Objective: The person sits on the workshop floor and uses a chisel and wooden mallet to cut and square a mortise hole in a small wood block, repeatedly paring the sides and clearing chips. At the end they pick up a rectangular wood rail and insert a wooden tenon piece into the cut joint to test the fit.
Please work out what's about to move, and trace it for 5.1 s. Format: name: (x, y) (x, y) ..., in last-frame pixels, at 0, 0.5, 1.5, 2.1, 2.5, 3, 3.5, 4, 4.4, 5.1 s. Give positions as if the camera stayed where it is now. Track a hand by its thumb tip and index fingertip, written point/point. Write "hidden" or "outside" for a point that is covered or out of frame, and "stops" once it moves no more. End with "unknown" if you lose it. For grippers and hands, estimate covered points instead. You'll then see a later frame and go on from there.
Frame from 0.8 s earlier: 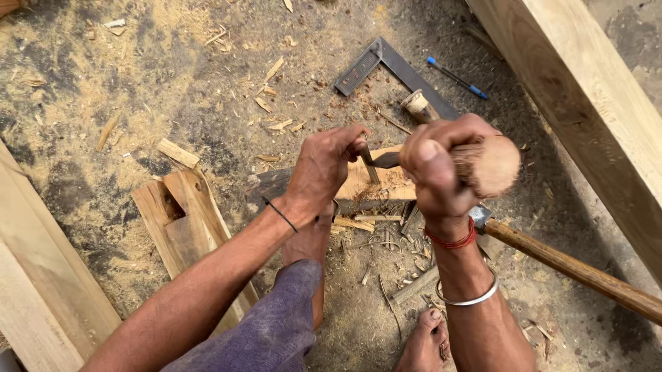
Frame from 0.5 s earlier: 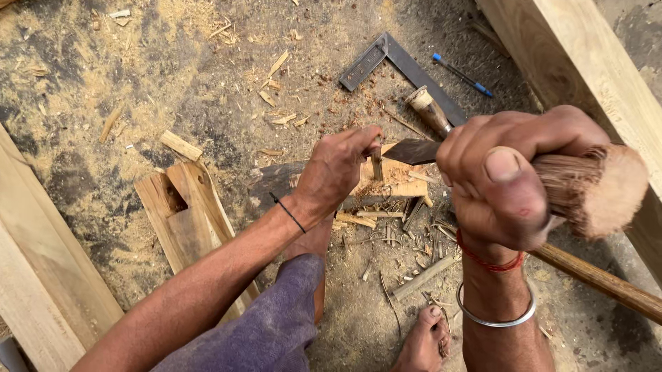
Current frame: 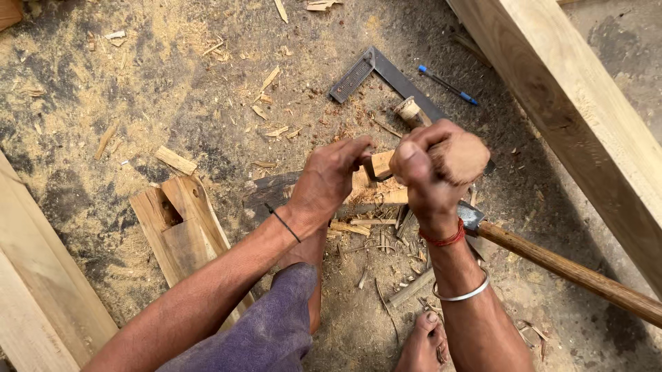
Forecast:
wide chisel with wooden handle: (432, 163) (433, 157) (439, 154) (436, 143) (425, 167) outside outside outside outside hidden
thin wooden peg: (369, 169) (367, 167) (359, 170) (356, 167) (342, 147) (392, 195) (389, 231) (415, 275) (446, 328) outside
thin wooden peg: (413, 287) (413, 287) (413, 287) (413, 287) (413, 287) (413, 287) (413, 287) (413, 292) outside hidden
left hand: (361, 159)/(373, 142) (362, 153)/(369, 136) (347, 163)/(352, 150) (345, 160)/(342, 150) (307, 155)/(312, 149) (347, 231)/(363, 218) (385, 261)/(383, 252) (370, 295)/(378, 284) (434, 331)/(447, 328) unknown
right hand: (420, 144)/(423, 151) (415, 141)/(419, 147) (426, 135)/(436, 141) (418, 136)/(431, 128) (424, 180)/(412, 150) outside outside outside outside unknown

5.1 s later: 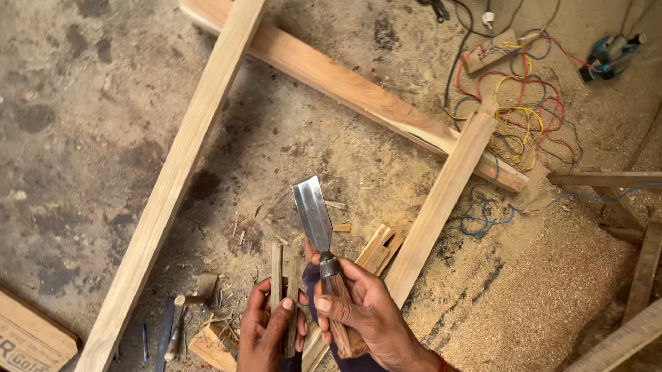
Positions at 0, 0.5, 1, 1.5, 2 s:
wide chisel with wooden handle: (329, 269) (400, 187) (366, 28) outside outside
thin wooden peg: (276, 281) (330, 199) (344, 73) (332, 6) outside
thin wooden peg: (293, 295) (350, 189) (338, 21) outside outside
left hand: (290, 298)/(287, 280) (340, 216)/(339, 200) (354, 72)/(348, 67) outside/(347, 7) outside
right hand: (325, 296)/(315, 267) (384, 198)/(384, 198) (350, 47)/(349, 49) (351, 8)/(349, 5) outside

